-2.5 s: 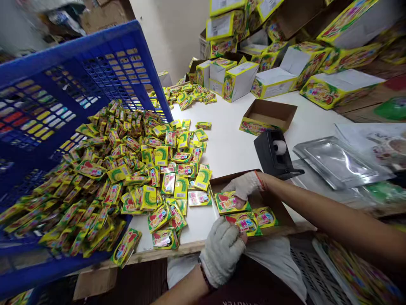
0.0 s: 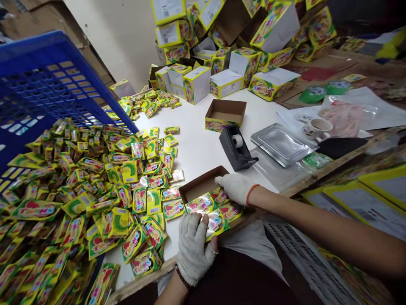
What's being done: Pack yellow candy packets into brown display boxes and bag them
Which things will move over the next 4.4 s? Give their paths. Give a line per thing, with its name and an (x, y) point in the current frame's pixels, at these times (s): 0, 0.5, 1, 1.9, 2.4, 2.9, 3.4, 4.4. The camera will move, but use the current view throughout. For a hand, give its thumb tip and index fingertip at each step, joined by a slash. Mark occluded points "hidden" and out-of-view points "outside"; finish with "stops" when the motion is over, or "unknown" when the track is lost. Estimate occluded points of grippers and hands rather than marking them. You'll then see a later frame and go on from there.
brown display box: (213, 202) (216, 202) (216, 203) (221, 203) stops
stack of yellow candy packets: hidden hidden hidden hidden (180, 164) (162, 175) (159, 179) (169, 175)
left hand: (212, 234)/(208, 217) (214, 232)/(209, 211) (207, 228)/(209, 213) (158, 184)/(154, 174) (169, 196)/(172, 190) (153, 174)/(161, 175) (165, 203)/(158, 194) (159, 170)/(163, 177)
right hand: (225, 190)/(220, 188) (219, 196)/(216, 195) (210, 190)/(208, 196) (184, 176)/(176, 171) (178, 166)/(180, 162) (160, 175)/(168, 171) (157, 182)/(155, 178) (163, 173)/(161, 173)

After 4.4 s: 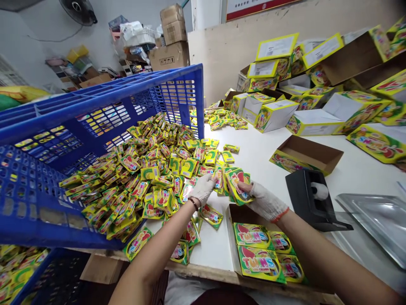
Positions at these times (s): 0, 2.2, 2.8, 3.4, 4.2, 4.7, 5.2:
stack of yellow candy packets: (238, 186) (249, 176) (261, 187) (261, 190) (285, 218) (266, 220) (249, 219)
left hand: (216, 176)/(215, 184) (232, 165)/(226, 154) (253, 172)/(254, 170) (257, 177)/(256, 176) (273, 256)/(273, 243) (270, 255)/(274, 249) (274, 258)/(273, 248)
right hand: (235, 181)/(226, 180) (248, 184)/(246, 164) (255, 191)/(267, 165) (265, 199)/(258, 175) (305, 219)/(262, 203) (273, 222)/(252, 217) (246, 214)/(248, 210)

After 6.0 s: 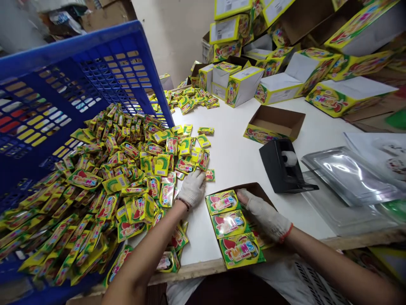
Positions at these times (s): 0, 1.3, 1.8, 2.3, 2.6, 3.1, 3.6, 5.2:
left hand: (203, 183)/(206, 177) (230, 215)/(225, 194) (231, 216)/(226, 193) (232, 216)/(227, 193) (232, 215)/(226, 194) (231, 215)/(226, 194) (231, 217)/(227, 193) (175, 204)/(169, 195)

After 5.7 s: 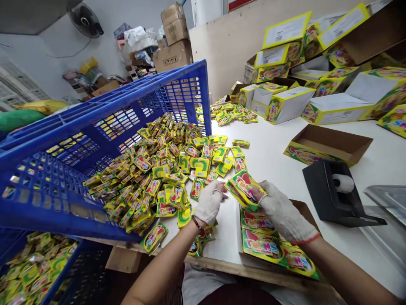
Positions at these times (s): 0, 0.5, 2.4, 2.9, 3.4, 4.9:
stack of yellow candy packets: (246, 190) (243, 207) (304, 262) stops
left hand: (221, 185)/(224, 186) (224, 190)/(221, 187) (276, 261)/(269, 222) (286, 272)/(273, 224) (207, 223)/(205, 212) (234, 176)/(233, 174)
right hand: (249, 184)/(248, 191) (249, 209)/(238, 200) (282, 247)/(276, 237) (281, 247)/(272, 237) (277, 218)/(268, 215) (252, 178)/(237, 172)

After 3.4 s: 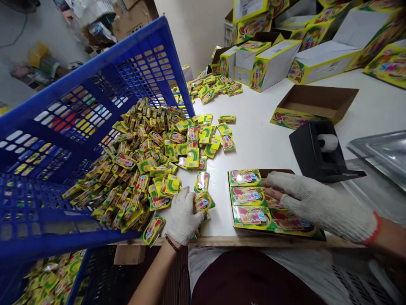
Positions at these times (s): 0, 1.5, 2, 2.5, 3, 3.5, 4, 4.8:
stack of yellow candy packets: hidden (234, 157) (252, 170) (277, 190) (278, 192) (278, 190) (276, 193) (277, 194)
small bunch of yellow candy packets: hidden (220, 161) (215, 171) (237, 188) stops
left hand: (200, 208)/(197, 197) (217, 158)/(218, 155) (212, 167)/(216, 166) (243, 185)/(247, 181) stops
right hand: (263, 192)/(255, 190) (234, 158)/(220, 153) (259, 174)/(242, 166) (288, 193)/(277, 186) (290, 192)/(281, 189) (293, 173)/(281, 172) (281, 176)/(274, 174) (285, 176)/(277, 176)

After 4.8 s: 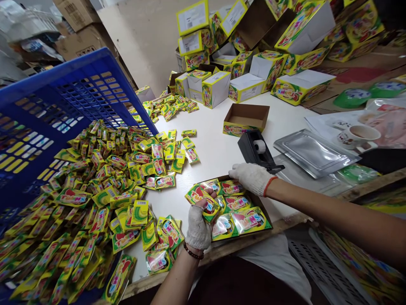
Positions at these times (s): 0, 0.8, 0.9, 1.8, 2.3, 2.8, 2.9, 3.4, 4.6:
small bunch of yellow candy packets: (203, 202) (203, 202) (203, 200) (200, 203) (214, 189) (206, 227) (206, 229) (204, 230) (230, 191)
left hand: (205, 196)/(209, 190) (206, 197)/(210, 192) (206, 197)/(210, 191) (207, 198)/(208, 195) (209, 202)/(192, 178) (180, 196)/(219, 211) (185, 195)/(216, 214) (190, 191)/(224, 216) (241, 227)/(225, 199)
right hand: (238, 180)/(234, 181) (238, 194)/(229, 191) (239, 192)/(230, 189) (235, 188)/(232, 191) (220, 186)/(220, 181) (223, 205)/(207, 202) (221, 209)/(204, 213) (214, 228)/(205, 225) (245, 202)/(238, 200)

